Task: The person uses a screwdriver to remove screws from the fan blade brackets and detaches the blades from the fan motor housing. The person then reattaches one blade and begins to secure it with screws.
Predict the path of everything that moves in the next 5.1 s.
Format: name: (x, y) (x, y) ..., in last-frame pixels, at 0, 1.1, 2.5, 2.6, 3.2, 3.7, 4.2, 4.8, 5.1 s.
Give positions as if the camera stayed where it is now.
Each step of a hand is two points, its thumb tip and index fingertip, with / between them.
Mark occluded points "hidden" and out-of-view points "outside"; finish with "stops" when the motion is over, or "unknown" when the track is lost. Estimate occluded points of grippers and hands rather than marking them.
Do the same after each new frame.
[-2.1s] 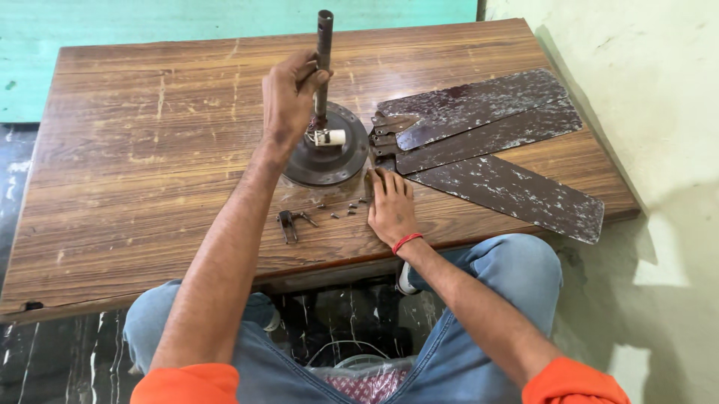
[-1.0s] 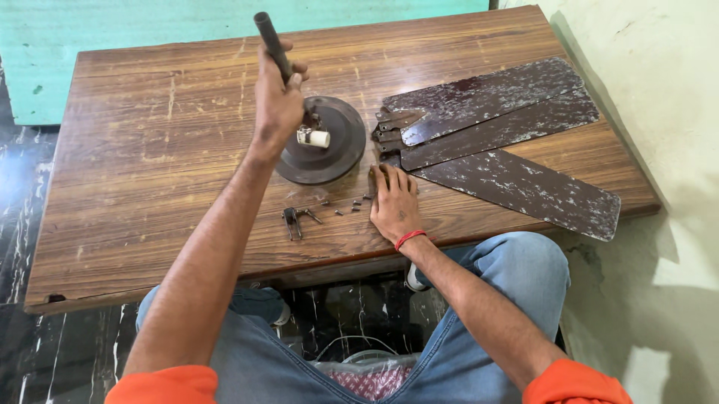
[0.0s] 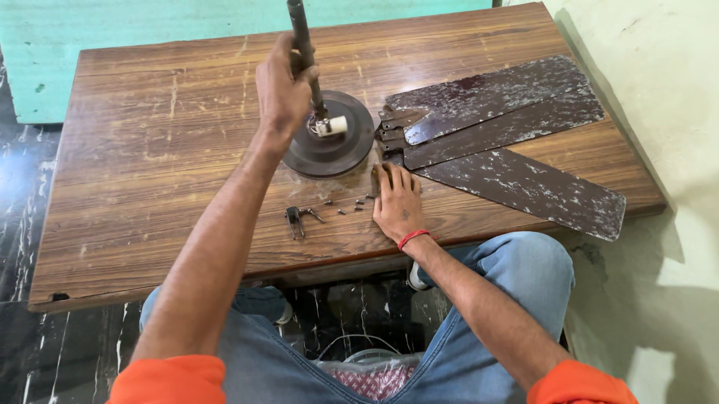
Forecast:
ceiling fan motor with downrod: (324, 123) (322, 119) (314, 112) (312, 111) (310, 108) (307, 106) stops
left hand: (312, 69)/(306, 51) (313, 62)/(293, 43) (317, 60)/(296, 49) (309, 63)/(295, 37) (303, 52)/(291, 31) (296, 50)/(282, 45) (291, 43)/(279, 18) (304, 47)/(293, 24) (312, 47)/(291, 40)

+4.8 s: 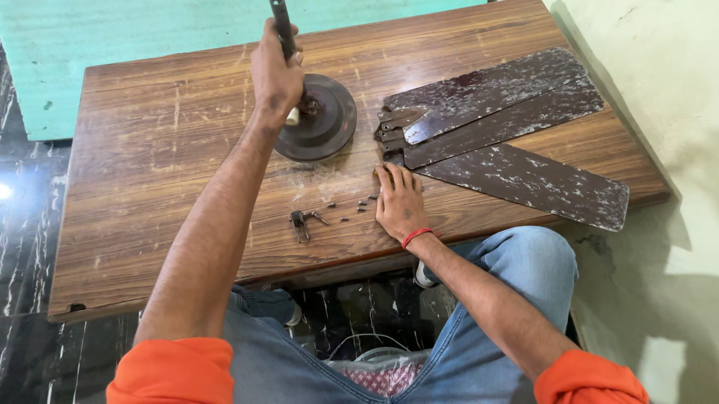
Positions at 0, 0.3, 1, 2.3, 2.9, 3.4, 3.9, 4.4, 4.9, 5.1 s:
ceiling fan motor with downrod: (307, 108) (306, 109) (306, 114) (304, 121) stops
left hand: (302, 53)/(290, 32) (310, 53)/(290, 47) (315, 55)/(297, 55) (306, 69)/(291, 60) (290, 77)/(280, 65) (290, 83)/(284, 67) (309, 77)/(299, 68) (305, 80)/(281, 74) (298, 82)/(282, 72) (298, 82)/(273, 73)

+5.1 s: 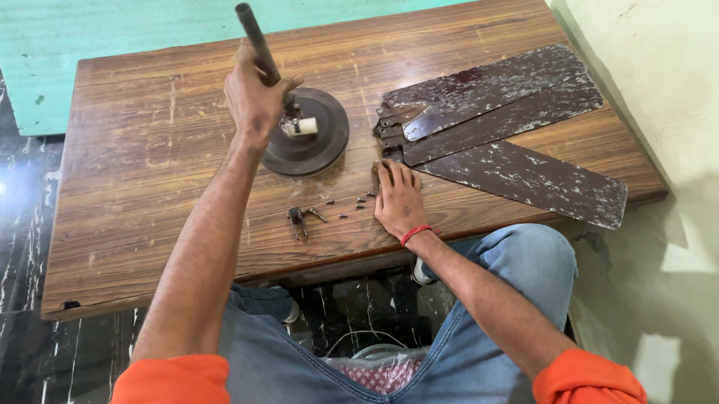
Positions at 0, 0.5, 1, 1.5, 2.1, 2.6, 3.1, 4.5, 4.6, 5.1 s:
left hand: (294, 79)/(269, 70) (287, 85)/(266, 73) (282, 87)/(274, 69) (293, 78)/(284, 57) (284, 79)/(265, 67) (307, 77)/(281, 65) (297, 79)/(280, 69) (295, 86)/(283, 77) (299, 89)/(279, 81) (283, 89)/(280, 75)

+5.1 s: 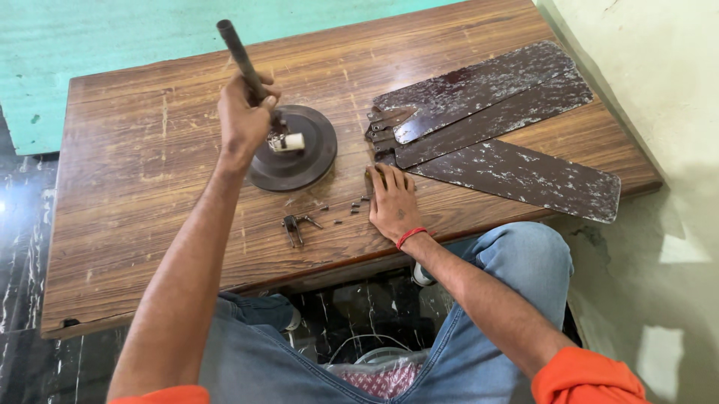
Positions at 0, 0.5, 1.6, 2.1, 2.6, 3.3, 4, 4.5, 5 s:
left hand: (270, 95)/(267, 82) (274, 99)/(258, 94) (278, 105)/(260, 101) (298, 103)/(289, 97) (271, 90)/(269, 110) (294, 131)/(278, 129) (314, 158)/(261, 116) (311, 152)/(265, 110) (317, 157)/(268, 115)
right hand: (374, 196)/(371, 166) (374, 198)/(371, 167) (375, 197)/(371, 167) (377, 197)/(373, 169) (377, 199)/(373, 169) (380, 197)/(376, 168) (376, 178)/(375, 151) (387, 130)/(384, 97) (392, 136)/(376, 110)

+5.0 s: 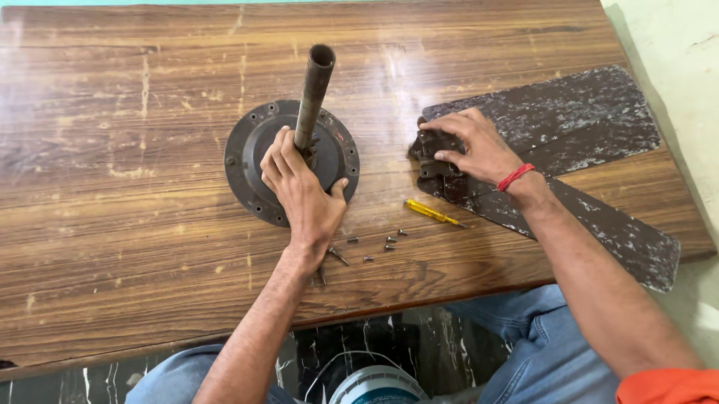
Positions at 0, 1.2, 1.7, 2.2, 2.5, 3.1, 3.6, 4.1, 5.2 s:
ceiling fan motor with downrod: (297, 153) (313, 161) stops
speckled brown fan blade: (530, 116) (508, 185) (503, 184) (499, 184) (496, 186) (494, 186) (489, 186) stops
left hand: (344, 181)/(291, 128) (357, 190)/(310, 138) (351, 194)/(308, 140) (354, 192)/(307, 145) stops
right hand: (434, 161)/(420, 126) (385, 193)/(379, 157) (379, 194)/(379, 158) (381, 197)/(380, 160) (381, 197)/(379, 165) (376, 201)/(376, 167) stops

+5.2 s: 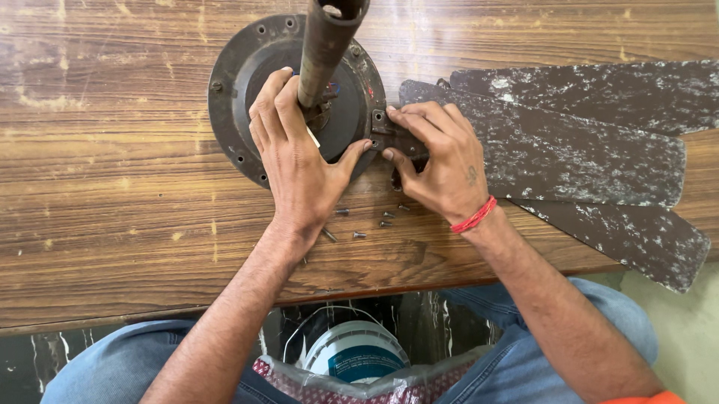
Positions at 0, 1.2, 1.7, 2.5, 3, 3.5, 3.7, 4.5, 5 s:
small metal screw: (403, 206) (403, 206) (403, 206) (403, 206) (401, 204) (386, 158) (387, 117) (379, 104) (373, 110)
right hand: (385, 156)/(390, 112) (390, 154)/(391, 111) (389, 156)/(391, 112) (408, 200)/(398, 194) (416, 207)/(400, 197) (396, 163)/(395, 151) (390, 126)/(390, 111) (389, 109)/(386, 94) (385, 114)/(381, 102)

